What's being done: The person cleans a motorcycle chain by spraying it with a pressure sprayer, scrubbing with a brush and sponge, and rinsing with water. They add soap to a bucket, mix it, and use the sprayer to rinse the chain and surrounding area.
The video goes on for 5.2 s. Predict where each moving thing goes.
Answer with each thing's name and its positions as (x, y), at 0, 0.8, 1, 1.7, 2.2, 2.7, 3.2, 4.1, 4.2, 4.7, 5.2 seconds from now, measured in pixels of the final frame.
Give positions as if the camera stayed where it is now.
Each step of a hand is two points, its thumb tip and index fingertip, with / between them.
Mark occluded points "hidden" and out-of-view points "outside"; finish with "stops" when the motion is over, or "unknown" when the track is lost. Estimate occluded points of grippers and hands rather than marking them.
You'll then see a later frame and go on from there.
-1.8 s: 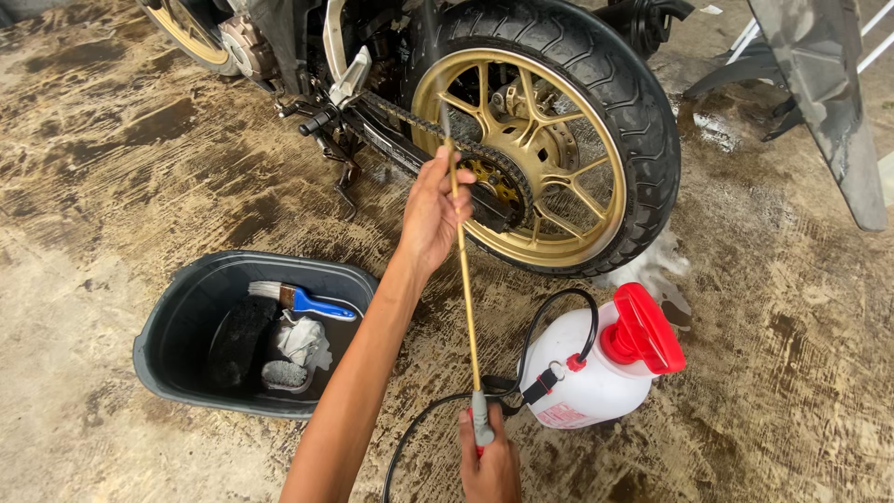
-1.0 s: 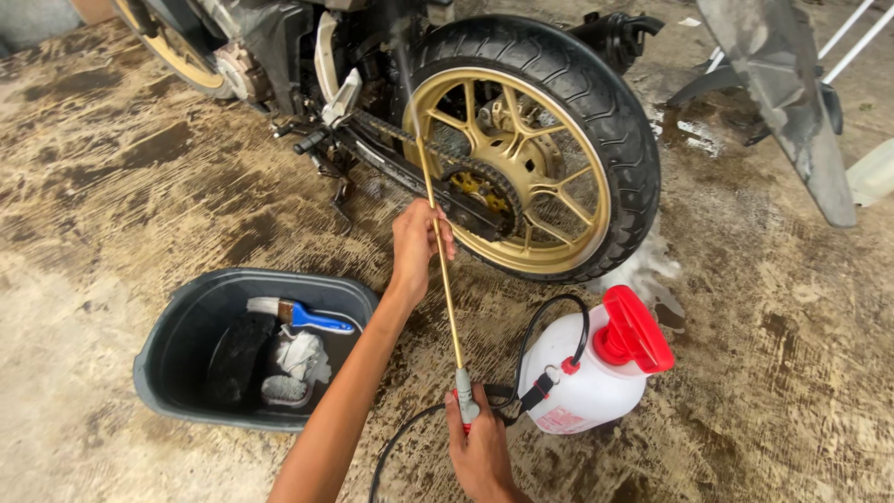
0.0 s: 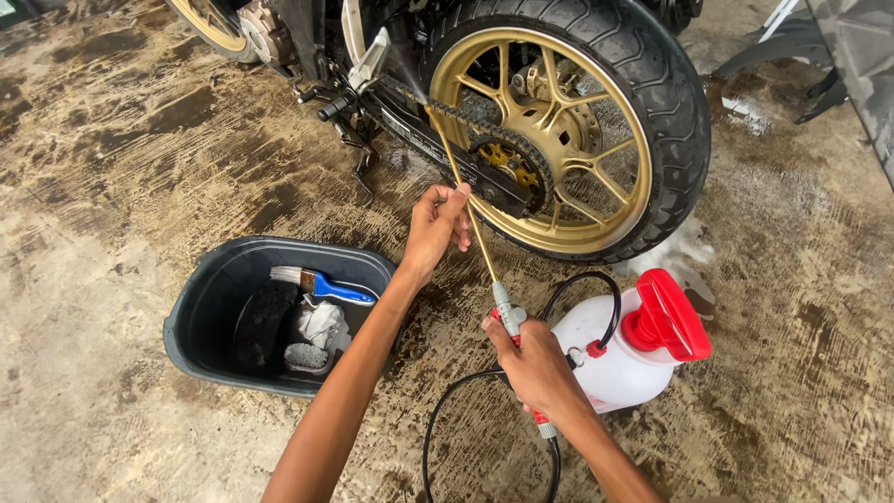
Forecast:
brass spray wand with red handle: (490, 268) (512, 352) (505, 338) (472, 301) stops
dark plastic basin: (282, 317) (296, 318) (305, 310) (316, 332) stops
blue-handled paintbrush: (319, 284) (319, 284) (319, 284) (319, 284) (331, 268) (272, 215) (300, 280) (330, 316) (325, 302) (353, 278) (384, 305)
left hand: (463, 187)/(459, 202) (431, 334)/(398, 314) (433, 333)/(404, 310) (332, 384)/(315, 363) (327, 358)/(322, 345) (346, 342)/(346, 311) (335, 357)/(345, 334) (340, 345)/(344, 342) (339, 347)/(344, 341) (359, 375)/(377, 318) (365, 357)/(353, 335)
right hand: (486, 322)/(505, 355) (530, 396)/(544, 374) (512, 395)/(524, 369) (376, 355)/(379, 349) (389, 357)/(376, 336) (344, 317)/(354, 312) (365, 338)/(371, 335) (371, 361)/(375, 353) (366, 353)/(365, 340) (377, 325)/(374, 315) (376, 320)/(382, 307)

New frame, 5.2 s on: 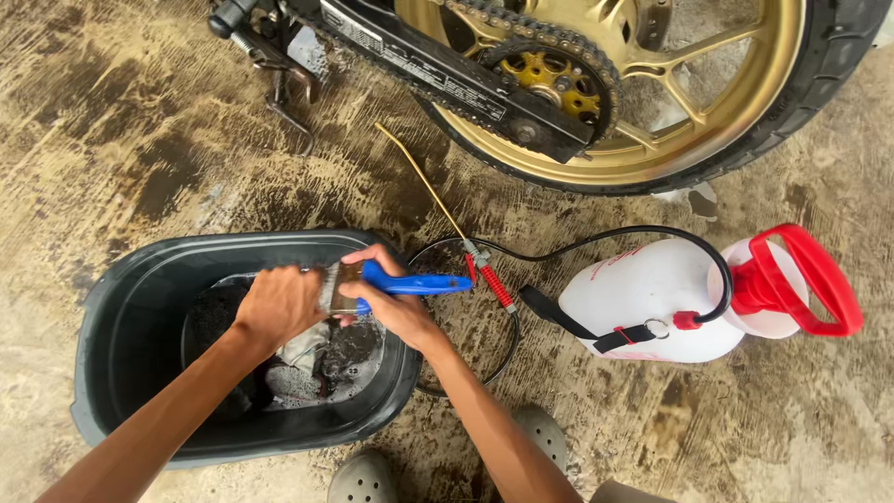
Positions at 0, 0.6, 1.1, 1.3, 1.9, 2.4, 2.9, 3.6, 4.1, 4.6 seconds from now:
blue-handled paintbrush: (377, 284) (585, 233) (547, 203) (548, 200) (336, 287) (340, 258) stops
white cloth rag: (303, 349) (303, 349) (303, 349) (303, 349) (303, 349) (303, 349) (315, 314) (358, 258) (422, 231) (534, 95)
left hand: (325, 317)/(297, 292) (421, 240)/(389, 247) (412, 231)/(392, 235) (410, 235)/(388, 242) (269, 402)/(254, 288) (325, 349)/(297, 301) (308, 302)/(306, 294) (347, 278)/(359, 251) (428, 196)/(423, 200) (386, 211)/(381, 229)
right hand: (343, 284)/(344, 260) (558, 204)/(592, 201) (532, 194)/(563, 188) (532, 193)/(566, 188) (323, 302)/(337, 284) (333, 306)/(338, 303) (324, 300)/(333, 301) (377, 233)/(348, 250) (430, 211)/(417, 231) (535, 137)/(563, 106)

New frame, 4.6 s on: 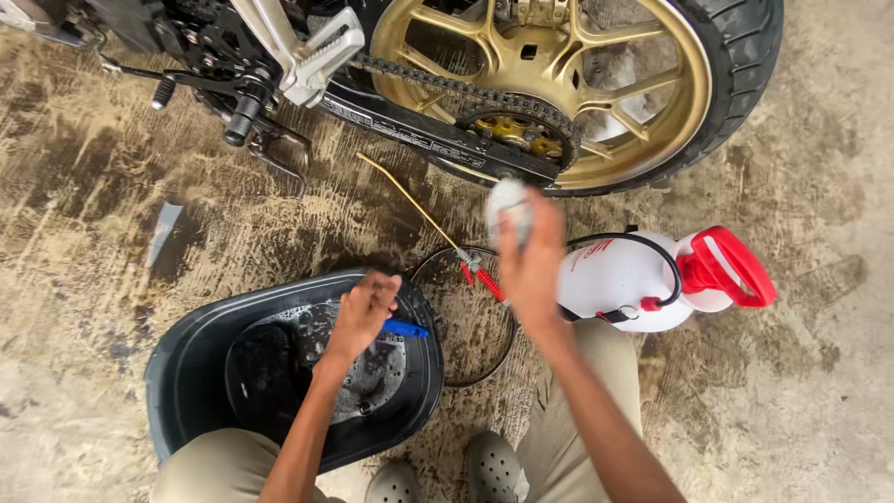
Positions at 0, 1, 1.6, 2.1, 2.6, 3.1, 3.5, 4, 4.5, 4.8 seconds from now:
white cloth rag: (507, 211) (508, 177) (510, 183) (520, 187) (478, 180) (422, 198) (413, 248) (408, 250) (444, 161) (421, 154)
left hand: (397, 281)/(393, 293) (427, 297)/(417, 301) (434, 299)/(428, 294) (440, 301)/(428, 301) (441, 295)/(431, 295) (431, 262)/(431, 258) (427, 275)/(414, 223) (433, 273)/(411, 233) (447, 179)/(451, 148) (415, 164)/(409, 141)
right hand: (511, 220)/(528, 193) (514, 183)/(520, 163) (505, 184)/(512, 164) (514, 189)/(526, 166) (476, 189)/(482, 164) (424, 202)/(427, 173) (454, 238)/(435, 223) (434, 246)/(424, 241) (503, 193)/(508, 190) (505, 197)/(507, 194)

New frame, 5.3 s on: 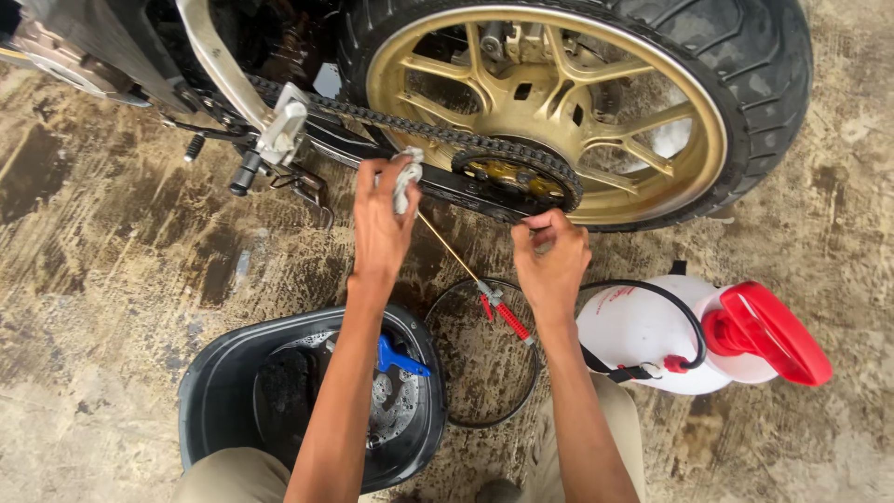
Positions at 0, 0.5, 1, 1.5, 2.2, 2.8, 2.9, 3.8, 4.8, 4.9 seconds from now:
white cloth rag: (407, 179) (465, 201) (440, 198) (412, 178) (400, 257) (311, 356) (295, 381) (310, 372) stops
black sponge: (285, 397) (285, 397) (285, 397) (285, 397) (285, 397) (285, 397) (285, 397) (299, 416) (331, 395) (343, 390)
left hand: (407, 180)/(409, 156) (468, 207)/(467, 181) (430, 193)/(429, 176) (413, 183)/(408, 167) (412, 271)/(390, 238) (347, 343)/(328, 325) (328, 372)/(315, 348) (306, 395)/(284, 404) (329, 378)/(324, 386) (337, 368)/(341, 364)
right hand: (521, 230)/(529, 231) (522, 231)/(538, 240) (526, 233)/(539, 244) (526, 228)/(539, 239) (419, 276)/(421, 243) (471, 254)/(462, 247) (461, 259)/(453, 253) (450, 278)/(449, 274) (338, 360)/(355, 322) (341, 370)/(357, 344)

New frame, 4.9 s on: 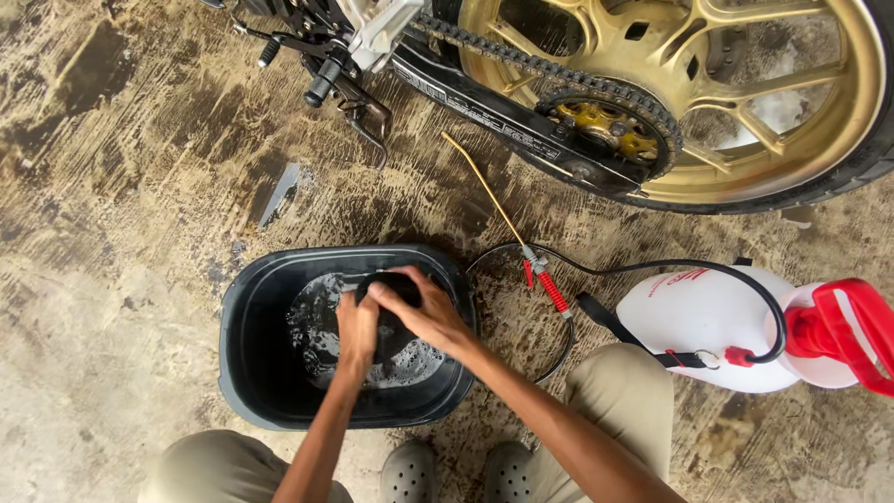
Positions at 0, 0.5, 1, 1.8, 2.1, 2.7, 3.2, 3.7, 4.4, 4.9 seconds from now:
black sponge: (390, 300) (377, 293) (362, 280) (505, 80) (541, 89) (516, 57) (526, 49) (461, 20) (402, 23) (416, 15)
left hand: (372, 287)/(373, 287) (368, 286)/(380, 310) (408, 278)/(400, 249) (482, 172)/(459, 144) (525, 158)/(514, 109) (486, 142)/(488, 103) (493, 134)/(508, 97) (448, 110)/(455, 71) (385, 70)/(370, 60) (389, 62)/(368, 43)
right hand: (382, 286)/(396, 269) (400, 285)/(392, 298) (412, 234)/(406, 236) (557, 190)/(522, 185) (529, 197)/(510, 198) (593, 175)/(573, 187) (594, 170)/(577, 179) (588, 173)/(574, 182) (583, 170)/(570, 185) (580, 168)/(569, 184)

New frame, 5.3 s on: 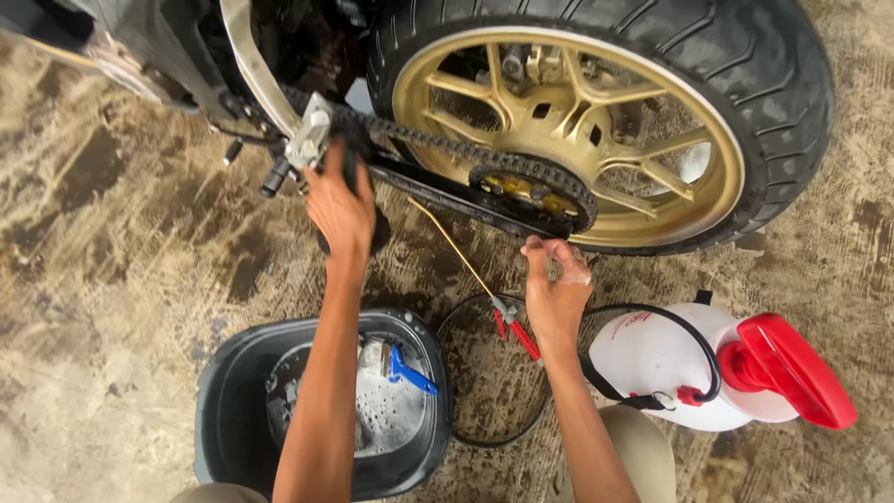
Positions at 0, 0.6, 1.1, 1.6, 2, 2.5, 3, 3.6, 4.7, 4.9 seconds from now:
black sponge: (352, 168) (431, 204) (419, 197) (476, 223) (474, 214) (485, 227) (492, 247) (452, 218) (462, 316) (434, 332)
left hand: (356, 162)/(338, 143) (431, 217)/(427, 182) (437, 212)/(431, 178) (487, 237)/(480, 196) (486, 230)/(475, 190) (504, 247)/(488, 200) (509, 266)/(505, 218) (479, 234)/(467, 200) (451, 289)/(439, 276) (408, 310)/(404, 296)
right hand: (531, 241)/(526, 252) (525, 242)/(528, 254) (518, 248)/(515, 260) (524, 250)/(519, 258) (520, 247)/(514, 253) (525, 249)/(522, 254) (534, 250)/(528, 255) (555, 253)/(537, 259) (538, 261)/(522, 264) (428, 329)/(457, 286)

